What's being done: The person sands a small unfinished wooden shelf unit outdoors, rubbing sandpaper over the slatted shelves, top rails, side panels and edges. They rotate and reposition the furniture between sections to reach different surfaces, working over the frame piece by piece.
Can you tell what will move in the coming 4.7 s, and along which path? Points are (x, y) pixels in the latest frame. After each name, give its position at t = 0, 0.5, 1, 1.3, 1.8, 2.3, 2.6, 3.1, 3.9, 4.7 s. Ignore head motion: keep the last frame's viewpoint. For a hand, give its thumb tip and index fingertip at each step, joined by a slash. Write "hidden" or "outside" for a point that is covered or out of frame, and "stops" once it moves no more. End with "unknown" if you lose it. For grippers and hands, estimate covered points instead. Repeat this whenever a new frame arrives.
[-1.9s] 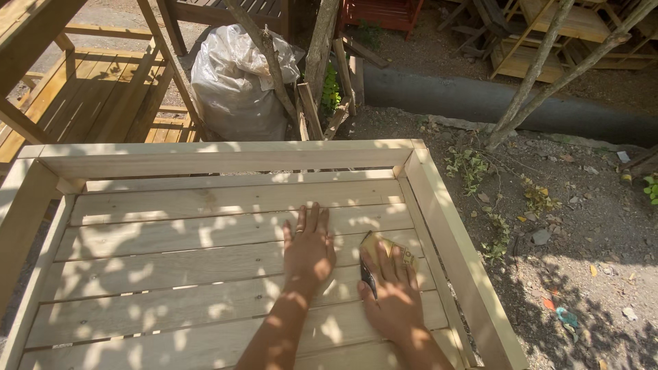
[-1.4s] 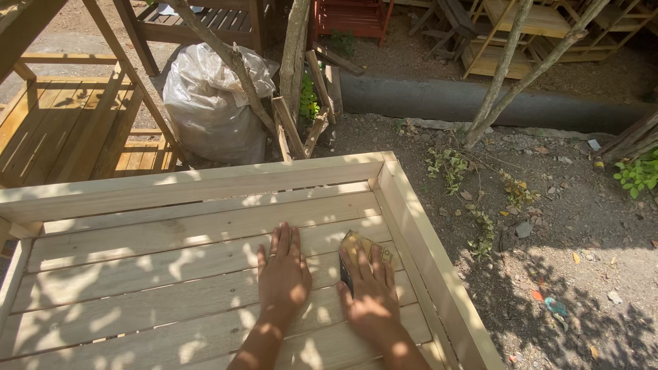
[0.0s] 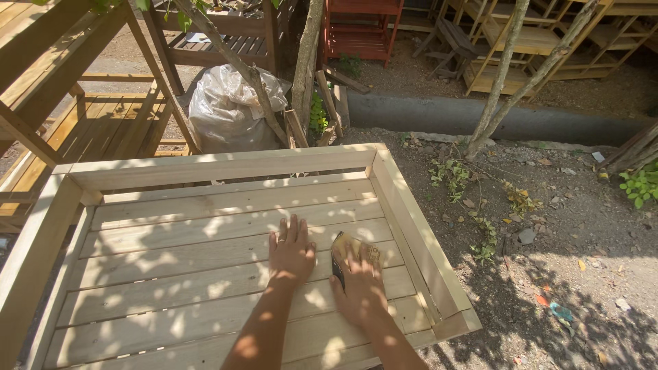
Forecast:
folded sheet of sandpaper: (353, 254) (361, 320) (453, 217) (401, 236) (364, 171) (329, 154) (305, 171) (227, 188) (143, 216) (144, 335)
left hand: (313, 242)/(303, 218) (319, 309)/(306, 278) (331, 258)/(302, 233) (358, 241)/(328, 216) (324, 178)/(296, 163) (278, 148)/(246, 146) (256, 156)/(223, 158) (192, 188)/(182, 205) (201, 209)/(201, 224) (181, 283)/(205, 314)
right hand: (334, 276)/(336, 245) (344, 350)/(339, 315) (430, 247)/(430, 209) (391, 274)/(385, 239) (359, 200)/(350, 172) (331, 159)/(318, 142) (311, 170)/(287, 162) (232, 183)/(234, 205) (167, 205)/(154, 224) (145, 324)/(132, 351)

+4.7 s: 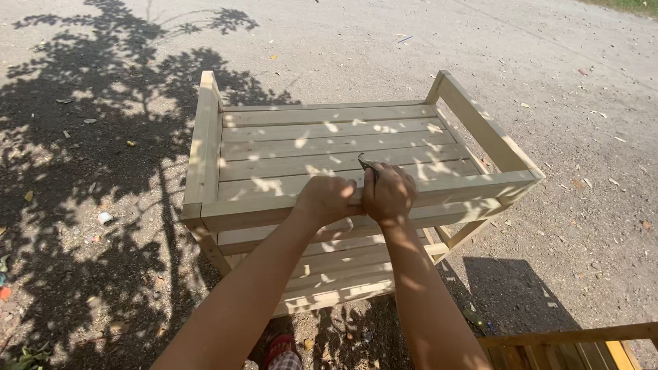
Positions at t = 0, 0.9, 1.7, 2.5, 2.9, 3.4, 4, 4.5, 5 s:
folded sheet of sandpaper: (370, 169) (422, 85) (305, 98) (353, 97) (386, 95) (429, 74) (383, 91) (368, 93) (369, 80)
left hand: (365, 216)/(341, 197) (308, 137)/(290, 107) (267, 115)/(257, 92) (277, 78)/(265, 97) (336, 81)/(328, 95) (330, 78)/(320, 91) (327, 80)/(318, 93) (328, 77)/(318, 91) (331, 74)/(321, 87)
right hand: (370, 169)/(373, 164) (381, 97)/(408, 74) (292, 133)/(292, 103) (357, 76)/(364, 87) (397, 71)/(396, 80) (419, 73)/(447, 63) (371, 91)/(402, 73) (350, 100)/(372, 75) (345, 87)/(355, 62)

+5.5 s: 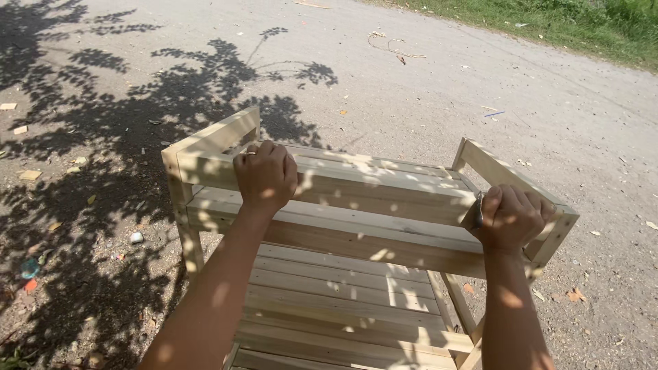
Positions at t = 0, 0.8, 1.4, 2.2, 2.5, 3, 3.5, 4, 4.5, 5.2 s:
folded sheet of sandpaper: (479, 211) (219, 183) (360, 211) (242, 188) (263, 200) (259, 183) (237, 175) (265, 182) (352, 194) (299, 186)
left hand: (287, 157)/(282, 159) (216, 165)/(209, 148) (225, 171)/(253, 175) (214, 164)/(247, 167) (230, 163)/(251, 167) (242, 164)/(251, 159) (233, 159)/(254, 159) (237, 168)/(258, 165) (236, 171)/(257, 166) (232, 170)/(251, 161)
right hand: (498, 184)/(491, 196) (216, 173)/(232, 177) (370, 188)/(373, 199) (236, 174)/(252, 178) (242, 225)/(263, 170) (258, 203)/(269, 170) (246, 203)/(255, 163) (237, 208)/(238, 162) (312, 209)/(320, 173) (278, 205)/(291, 181)

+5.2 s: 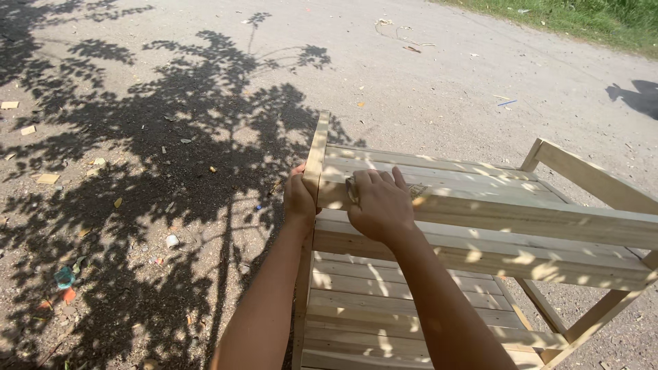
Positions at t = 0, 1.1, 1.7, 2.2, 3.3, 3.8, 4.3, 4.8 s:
folded sheet of sandpaper: (375, 189) (409, 190) (443, 189) (339, 177) (590, 216) (599, 235) (468, 241) (457, 249)
left hand: (297, 173)/(311, 163) (300, 172)/(312, 164) (294, 169)/(307, 161) (290, 158)/(302, 155) (276, 168)/(294, 176) (468, 199)/(439, 213) (459, 201)/(439, 217) (464, 205)/(442, 220)
right hand: (358, 209)/(363, 183) (379, 225)/(366, 189) (399, 206)/(421, 177) (302, 201)/(308, 171) (556, 208)/(574, 187) (568, 214)/(551, 213) (453, 244)/(481, 242) (479, 236)/(475, 231)

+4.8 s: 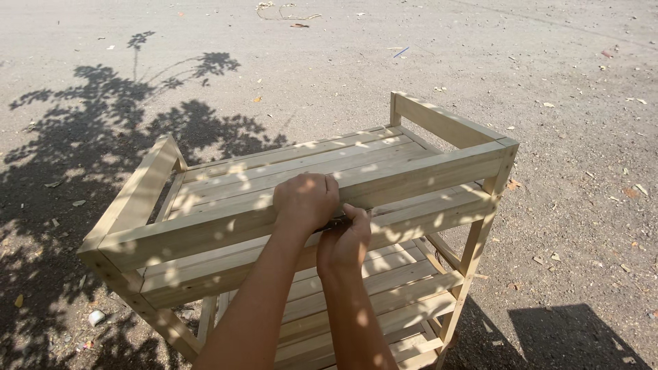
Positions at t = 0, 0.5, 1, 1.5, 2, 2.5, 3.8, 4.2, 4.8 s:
folded sheet of sandpaper: (339, 220) (342, 212) (377, 202) (351, 221) (334, 173) (482, 138) (454, 139) (452, 137) (379, 163)
left hand: (330, 176)/(322, 195) (330, 169)/(321, 193) (328, 174)/(322, 197) (321, 175)/(313, 196) (313, 178)/(306, 189) (299, 164)/(295, 184) (272, 201)/(239, 173) (289, 238)/(271, 206) (265, 234)/(266, 215)
right hand: (354, 200)/(351, 196) (360, 190)/(351, 186) (389, 200)/(394, 185) (372, 221)/(388, 178) (331, 222)/(330, 173) (447, 186)/(474, 141) (402, 135)/(407, 139) (414, 133)/(410, 139) (364, 188)/(362, 187)

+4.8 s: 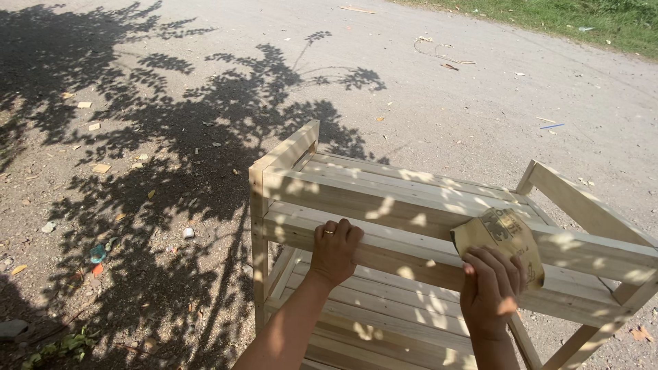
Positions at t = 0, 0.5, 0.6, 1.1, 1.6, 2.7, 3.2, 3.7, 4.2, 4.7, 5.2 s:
folded sheet of sandpaper: (500, 245) (446, 272) (436, 271) (433, 272) (398, 251) (568, 308) (391, 261) (412, 280) (345, 240) (333, 255) (342, 260)
left hand: (348, 252)/(358, 236) (349, 251)/(357, 233) (346, 250)/(357, 233) (347, 251)/(355, 236) (352, 243)/(353, 227) (279, 224)/(245, 209) (290, 225)/(275, 229) (311, 221)/(246, 215) (280, 250)/(246, 241) (274, 229)/(278, 211) (290, 239)/(288, 210)
right hand: (470, 262)/(468, 260) (405, 293)/(417, 291) (401, 286)/(413, 283) (414, 284)/(408, 263) (359, 245)/(371, 226) (501, 258)/(512, 270) (356, 258)/(365, 241) (370, 272)/(387, 262) (302, 262)/(314, 240) (290, 269)/(328, 269) (290, 277)/(342, 283)

